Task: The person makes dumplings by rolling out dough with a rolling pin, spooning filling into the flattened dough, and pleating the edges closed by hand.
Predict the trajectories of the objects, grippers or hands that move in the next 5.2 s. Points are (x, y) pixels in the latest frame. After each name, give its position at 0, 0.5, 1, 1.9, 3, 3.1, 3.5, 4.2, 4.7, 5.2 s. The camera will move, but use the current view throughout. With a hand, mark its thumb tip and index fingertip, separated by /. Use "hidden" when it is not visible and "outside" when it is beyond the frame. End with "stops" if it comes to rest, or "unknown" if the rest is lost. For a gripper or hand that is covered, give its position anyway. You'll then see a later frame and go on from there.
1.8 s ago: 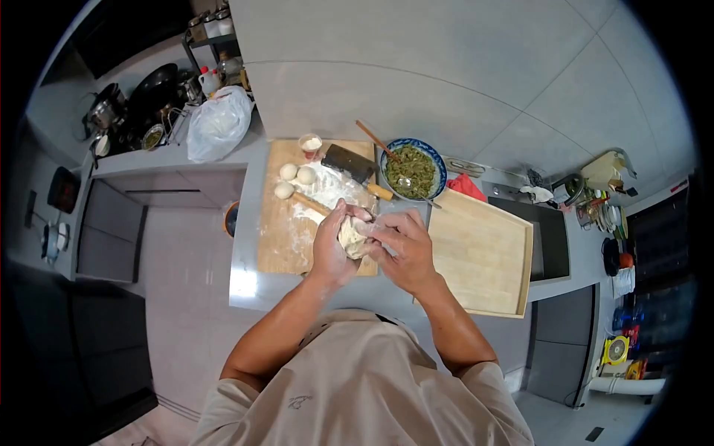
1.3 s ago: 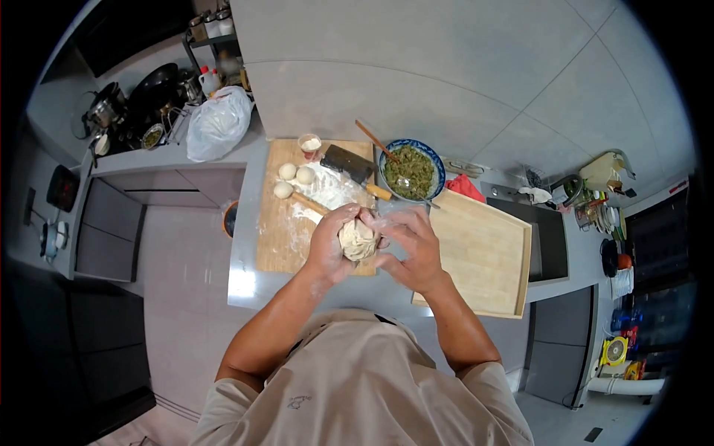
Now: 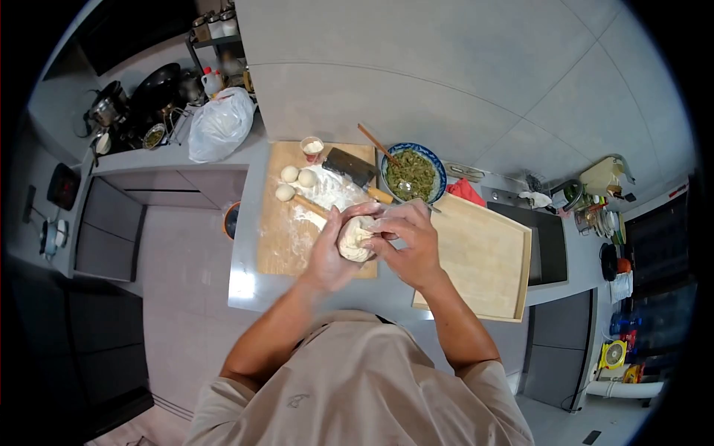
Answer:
pleated dumpling: (356, 239) (361, 242) (364, 240) (369, 231) (370, 231) (367, 229) (374, 236) (375, 241) (370, 239) (351, 234)
left hand: (336, 204)/(367, 208) (352, 207)/(365, 221) (357, 200)/(372, 216) (359, 198)/(372, 207) (351, 196)/(374, 204) (346, 195)/(368, 207) (372, 206)/(388, 216) (366, 194)/(391, 212) (358, 195)/(383, 208) (339, 203)/(357, 211)
right hand: (365, 250)/(370, 229) (370, 250)/(377, 232) (372, 252)/(375, 232) (381, 236)/(386, 227) (384, 227)/(390, 216) (381, 235)/(382, 221) (391, 237)/(396, 230) (392, 253)/(391, 230) (384, 249)/(382, 239) (388, 228)/(394, 229)

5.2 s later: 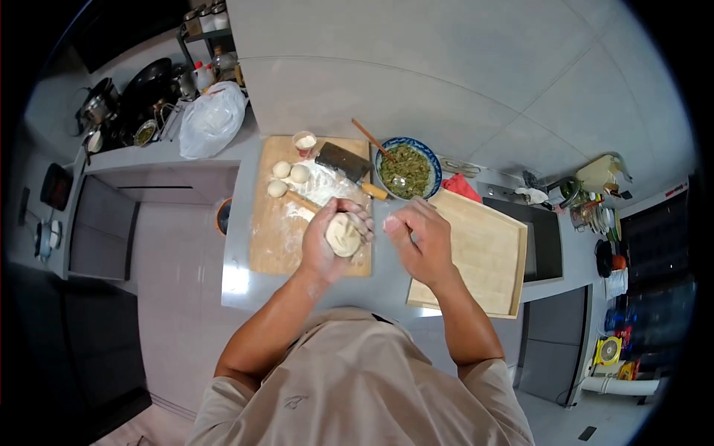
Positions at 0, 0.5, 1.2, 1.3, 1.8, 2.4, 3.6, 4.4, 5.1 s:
pleated dumpling: (344, 234) (283, 245) (285, 235) (285, 234) (309, 242) (325, 246) (319, 232) stops
left hand: (332, 202)/(350, 210) (270, 227)/(281, 229) (272, 217)/(285, 217) (271, 214)/(286, 211) (298, 214)/(319, 209) (315, 205)/(339, 208) (299, 213)/(322, 209) (296, 203)/(316, 209) (315, 200)/(326, 204)
right hand: (382, 229)/(389, 231) (330, 207)/(328, 196) (317, 190)/(318, 183) (309, 213)/(303, 198) (324, 244)/(320, 231) (341, 242)/(333, 232) (326, 251)/(334, 236) (331, 255)/(330, 240) (343, 251)/(337, 237)

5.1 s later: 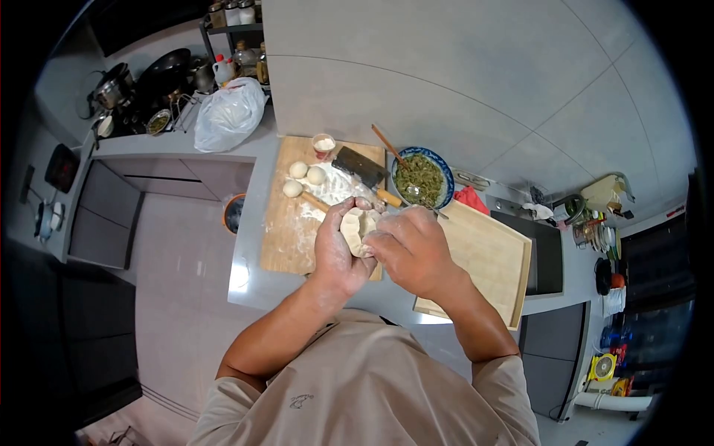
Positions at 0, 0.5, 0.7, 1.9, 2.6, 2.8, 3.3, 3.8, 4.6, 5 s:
pleated dumpling: (356, 232) (352, 224) (358, 216) (355, 231) (355, 237) (357, 235) (357, 235) (360, 240) (362, 241) (362, 230)
left hand: (347, 201)/(358, 207) (326, 195)/(346, 196) (335, 183)/(374, 173) (329, 207)/(350, 210) (342, 209)/(360, 216) (342, 203)/(361, 206) (337, 194)/(361, 206) (350, 199)/(365, 211) (355, 205)/(374, 215) (350, 198)/(368, 203)
right hand: (374, 253)/(371, 238) (378, 249)/(392, 234) (375, 237)/(388, 226) (379, 245)/(387, 228) (378, 247)/(378, 231) (383, 247)/(385, 229) (385, 244)/(381, 226) (385, 241)/(379, 234) (382, 265)/(372, 253) (381, 254)/(375, 235)

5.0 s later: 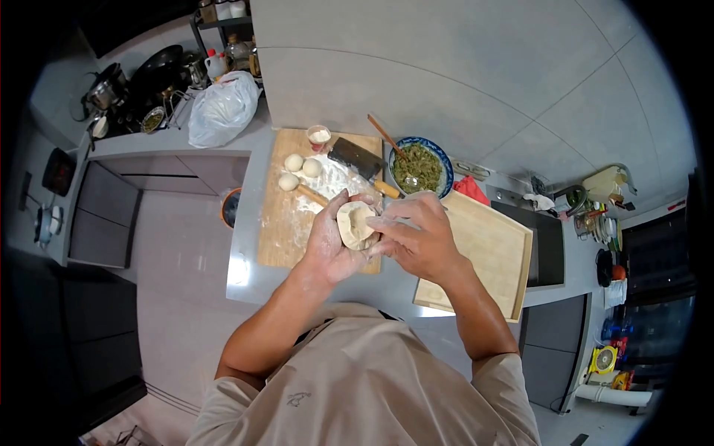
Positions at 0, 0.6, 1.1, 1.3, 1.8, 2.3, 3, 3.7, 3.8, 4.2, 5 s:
pleated dumpling: (356, 225) (353, 221) (343, 224) (338, 227) (307, 238) (316, 219) (332, 204) (370, 227) (401, 242) (465, 224) (480, 226)
wooden rolling pin: (318, 198) (318, 198) (318, 198) (318, 198) (327, 203) (351, 187) (357, 199) stops
left hand: (344, 191)/(362, 197) (334, 192)/(354, 197) (313, 197)/(333, 203) (311, 202)/(330, 205) (298, 218)/(305, 219) (304, 198)/(320, 196) (272, 202)/(289, 201) (326, 208)/(337, 209) (368, 222)/(376, 222) (441, 236)/(444, 226) (461, 227)/(459, 215)
right hand: (376, 250)/(369, 231) (368, 244)/(373, 228) (360, 244)/(366, 231) (347, 248)/(349, 234) (345, 227)/(349, 215) (360, 207)/(365, 193) (324, 211)/(323, 191) (361, 231)/(370, 213) (392, 246)/(404, 230) (462, 227)/(470, 214) (482, 229)/(487, 216)

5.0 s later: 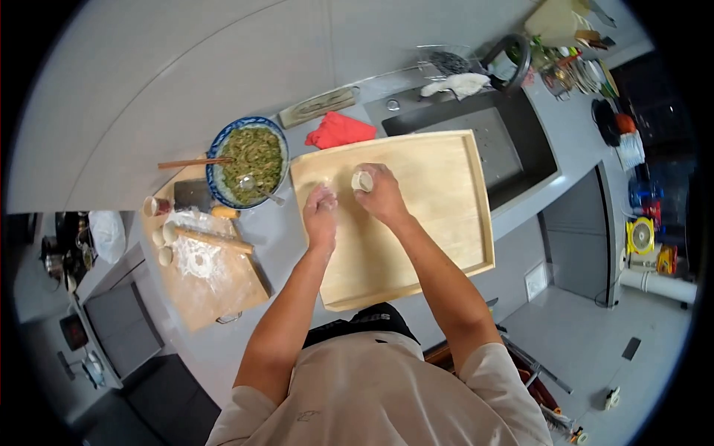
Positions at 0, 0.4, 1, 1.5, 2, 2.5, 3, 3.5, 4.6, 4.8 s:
pleated dumpling: (363, 181) (313, 177) stops
piece of white dough: (165, 255) (165, 255) (165, 255) (165, 255) (165, 254) (184, 277) (199, 285) (200, 283) hidden hidden
wooden rolling pin: (211, 239) (211, 239) (211, 239) (211, 239) (211, 239) (211, 239) (211, 239) (209, 237) (213, 251) (215, 252)
left hand: (331, 201)/(326, 182) (303, 206)/(295, 189) (304, 214)/(299, 195) (217, 274)/(211, 257) (161, 265)/(150, 257) (178, 285)/(170, 279) (194, 296)/(185, 285) (198, 295)/(183, 280) (202, 301)/(191, 288) (205, 284)/(185, 268)
right hand: (360, 189)/(361, 166) (313, 189)/(311, 161) (326, 201)/(324, 170) (234, 279)/(229, 273) (195, 276)/(191, 271) (196, 292)/(191, 271) (216, 285)/(209, 273) (222, 251)/(217, 237) (229, 271)/(223, 257) (231, 272)/(226, 258)

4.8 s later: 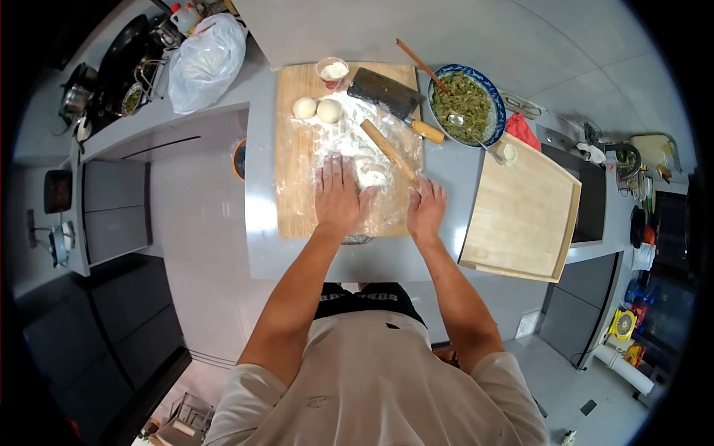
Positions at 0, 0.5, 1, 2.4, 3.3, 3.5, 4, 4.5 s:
wooden rolling pin: (397, 162) (349, 187) (340, 197) (343, 208) (348, 203) (351, 215) (338, 201) (339, 188)
left hand: (374, 188)/(348, 158) (294, 182)/(274, 164) (312, 188)/(290, 166) (319, 206)/(295, 183) (332, 174)/(318, 159) (332, 187)/(318, 184) (313, 190)/(293, 168) (315, 172)/(291, 150)
right hand: (413, 190)/(418, 174) (385, 205)/(380, 187) (358, 205)/(374, 173) (360, 216)/(380, 185) (368, 207)/(374, 189) (377, 220)/(379, 208) (355, 200)/(375, 173) (352, 168)/(376, 140)

